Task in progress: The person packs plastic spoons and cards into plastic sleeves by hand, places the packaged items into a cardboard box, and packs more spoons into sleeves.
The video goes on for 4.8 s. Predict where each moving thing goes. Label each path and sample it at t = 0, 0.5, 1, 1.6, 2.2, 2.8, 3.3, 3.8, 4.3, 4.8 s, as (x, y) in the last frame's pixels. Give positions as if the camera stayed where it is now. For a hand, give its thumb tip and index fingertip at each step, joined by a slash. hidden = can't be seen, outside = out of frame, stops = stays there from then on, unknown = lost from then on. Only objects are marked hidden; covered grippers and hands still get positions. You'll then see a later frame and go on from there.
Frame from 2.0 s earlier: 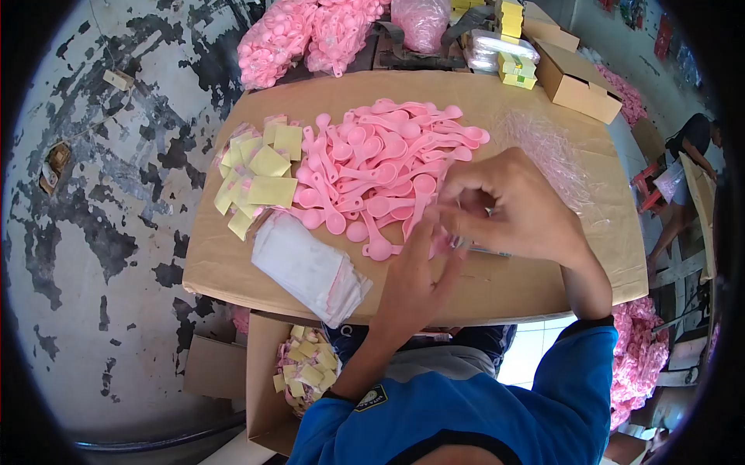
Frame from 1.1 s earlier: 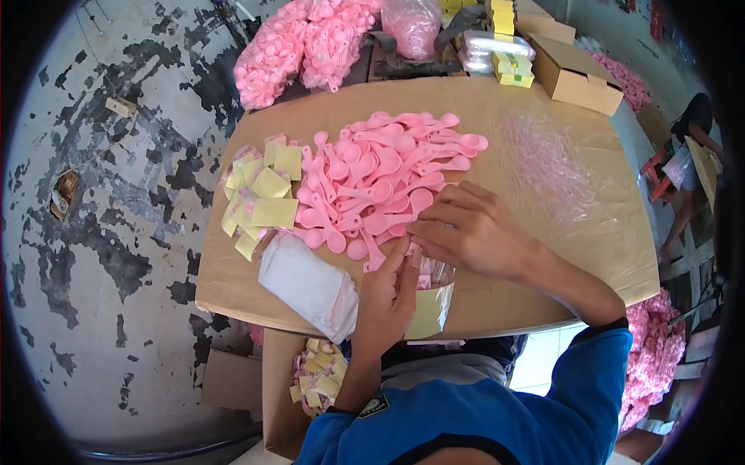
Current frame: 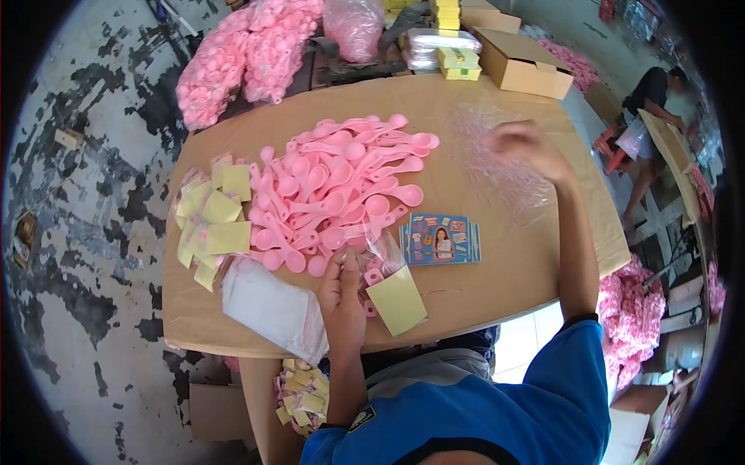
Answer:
clear packet with yellow-backed card and pink spoon: (392, 291) (403, 280) (408, 274) (407, 286) (401, 291) (196, 266) stops
left hand: (346, 261)/(359, 246) (369, 239)/(380, 223) (378, 253)/(384, 239) (366, 260)/(376, 257) (376, 315)/(345, 292) (357, 403)/(363, 378) (377, 411)/(390, 398) (328, 404)/(339, 390) (297, 379)/(294, 364) (304, 346)/(289, 329)
right hand: (503, 148)/(492, 146) (407, 252)/(396, 242) (409, 246)/(397, 240) (434, 247)/(416, 251) (439, 261)/(411, 266) (461, 384)/(465, 383) (461, 376)/(466, 376) (466, 383)/(474, 383) (451, 374)/(471, 384) (282, 291)/(288, 274)

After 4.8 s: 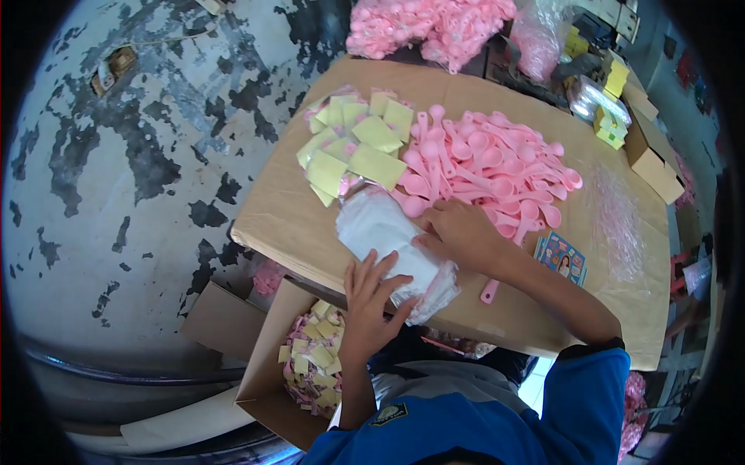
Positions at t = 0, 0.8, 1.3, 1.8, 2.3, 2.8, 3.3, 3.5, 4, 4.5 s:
clear plastic sleeve: (396, 250) (514, 254) (513, 250) (502, 232) (527, 248) (501, 278) (446, 268) (469, 282) (478, 242) (481, 240)
blue picture card with yellow back: (562, 258) (565, 252) (566, 249) (545, 249) (523, 254) (475, 280) (423, 274) (444, 293) (460, 257) (464, 250)
left hand: (412, 302)/(408, 279) (508, 243)/(511, 222) (522, 239)/(518, 221) (517, 228)/(505, 209) (555, 254)/(557, 230) (519, 289)/(514, 259) (481, 267)/(452, 232) (505, 278)/(480, 246) (469, 261)/(441, 239) (463, 261)/(436, 229)
right hand: (422, 239)/(431, 227) (556, 249)/(549, 231) (583, 239)/(581, 233) (560, 256)/(554, 242) (551, 267)/(542, 256) (543, 274)/(536, 254) (542, 259)/(535, 246) (514, 283)/(508, 270) (540, 203)/(542, 193) (573, 194)/(565, 191)

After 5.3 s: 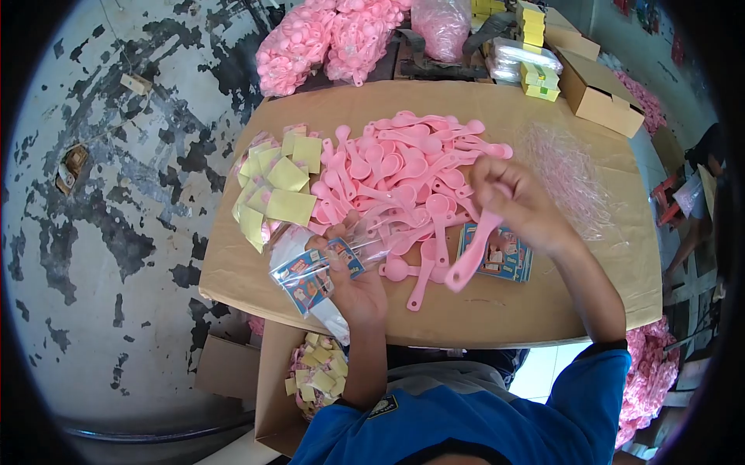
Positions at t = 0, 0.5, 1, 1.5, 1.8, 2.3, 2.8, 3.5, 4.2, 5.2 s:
clear plastic sleeve: (340, 260) (356, 257) (355, 256) (364, 252) (405, 249) (502, 227) (470, 267) (452, 282) (427, 273) (427, 287)
blue picture card with yellow back: (317, 273) (334, 266) (332, 265) (341, 262) (379, 256) (498, 241) (466, 293) (447, 302) (430, 288) (432, 303)
pink plastic spoon: (477, 242) (483, 189) (476, 199) (468, 202) (429, 239) (502, 218) (474, 257) (462, 271) (430, 254) (445, 276)
left hand: (332, 258)/(323, 241) (351, 259)/(337, 231) (347, 259)/(336, 225) (354, 254)/(346, 222) (372, 255)/(379, 211) (497, 277)/(465, 207) (473, 287)/(476, 244) (438, 243)/(438, 216) (391, 223)/(402, 204) (407, 244)/(418, 217)
right hand: (469, 196)/(473, 202) (477, 168)/(466, 149) (483, 203)/(459, 172) (480, 214)/(455, 174) (449, 255)/(431, 227) (530, 214)/(531, 204) (487, 222)/(468, 184) (461, 230)/(457, 214) (582, 205)/(574, 188) (578, 289)/(569, 283)

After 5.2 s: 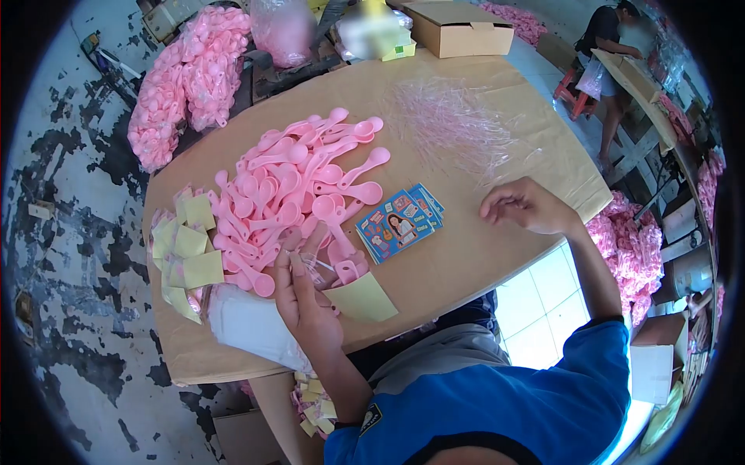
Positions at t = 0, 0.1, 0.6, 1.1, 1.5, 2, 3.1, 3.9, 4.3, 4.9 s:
clear plastic sleeve: (347, 287) (345, 287) (368, 246) (380, 263) (388, 274) (381, 291) (181, 281) stops
blue picture card with yellow back: (361, 300) (358, 300) (373, 264) (384, 279) (391, 283) (384, 298) (180, 279) stops
pink plastic spoon: (347, 273) (344, 274) (362, 235) (370, 239) (375, 241) (368, 258) hidden hidden hidden hidden
clear plastic sleeve: hidden hidden hidden hidden hidden hidden (253, 330) (302, 259) (300, 255) (304, 245)
blue picture card with yellow back: (395, 226) (395, 226) (395, 226) (395, 226) (395, 226) (395, 226) (395, 226) (395, 226) (372, 195) (348, 229)
left hand: (293, 261)/(296, 230) (291, 264)/(292, 234) (330, 242)/(334, 220) (347, 244)/(359, 231) (351, 251)/(361, 236) (335, 275)/(345, 271) (282, 349)/(274, 338) (294, 267)/(308, 243) (292, 249)/(298, 236) (326, 245)/(335, 231)
right hand: (503, 217)/(490, 216) (495, 171)/(485, 162) (373, 232)/(358, 223) (378, 231)/(365, 225) (393, 231)/(374, 229) (407, 248)/(384, 257) (269, 312)/(267, 298) (354, 237)/(341, 224) (387, 194)/(380, 186) (364, 232)/(355, 230)

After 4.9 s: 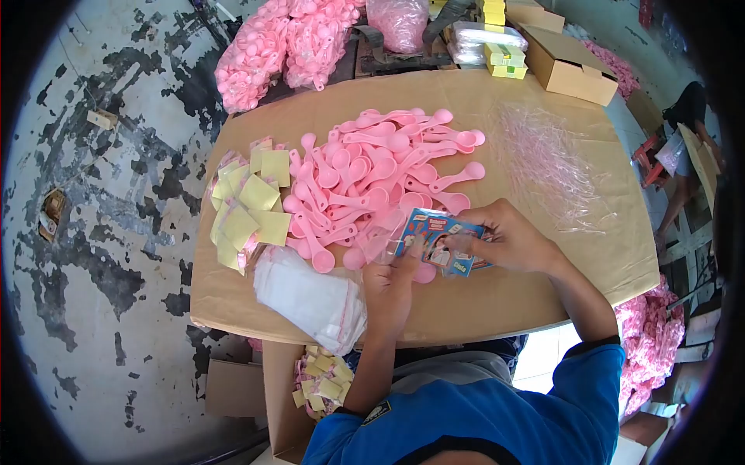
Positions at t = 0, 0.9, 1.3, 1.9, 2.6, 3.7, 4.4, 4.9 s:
clear plastic sleeve: (390, 238) (386, 274) (363, 276) (393, 264) (480, 240) (448, 283) (420, 287) (430, 270)
blue picture card with yellow back: (439, 237) (357, 285) (343, 287) (369, 273) (484, 254) (449, 306) (423, 303) (433, 288)
pink plastic spoon: (460, 176) (460, 176) (461, 167) (416, 260) (470, 237) (455, 272) (429, 268) (438, 247)
left hand: (412, 245)/(422, 233) (412, 294)/(382, 263) (396, 286)/(355, 245) (375, 270)/(374, 233) (486, 282)/(454, 220) (438, 252)/(434, 220) (395, 246)/(410, 236) (400, 246)/(415, 229)
right hand: (454, 245)/(444, 240) (450, 238)/(441, 233) (464, 172)/(460, 161) (437, 274)/(419, 255) (495, 233)/(495, 228) (458, 235)/(459, 215) (554, 181)/(550, 178) (441, 252)/(434, 238)

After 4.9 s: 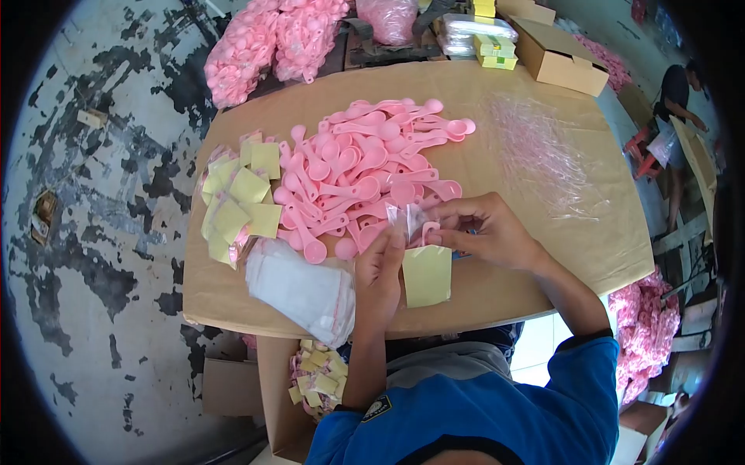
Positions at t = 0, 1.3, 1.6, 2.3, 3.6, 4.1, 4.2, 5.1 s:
clear plastic sleeve: (424, 258) (429, 288) (432, 289) (253, 207) stops
blue picture card with yellow back: (427, 276) (428, 296) (431, 298) (253, 207) stops
pink plastic spoon: (431, 234) (432, 258) (430, 262) hidden hidden hidden hidden hidden
clear plastic sleeve: hidden hidden hidden (303, 292) (360, 250) (376, 246) (376, 250) (349, 285)
blue picture card with yellow back: (453, 234) (453, 234) (453, 234) (453, 234) (444, 204) (409, 246) (404, 248) (323, 299)
left hand: (392, 232)/(407, 216) (396, 260)/(419, 251) (406, 272)/(411, 271) (225, 250)/(203, 230) (362, 237)/(358, 220) (397, 238)/(394, 220) (399, 241)/(392, 221) (391, 281)/(351, 256)
right hand: (435, 237)/(426, 224) (471, 266)/(448, 271) (471, 264)/(450, 271) (327, 266)/(329, 249) (462, 207)/(460, 202) (440, 247)/(424, 238) (437, 248)/(419, 240) (413, 243)/(414, 247)

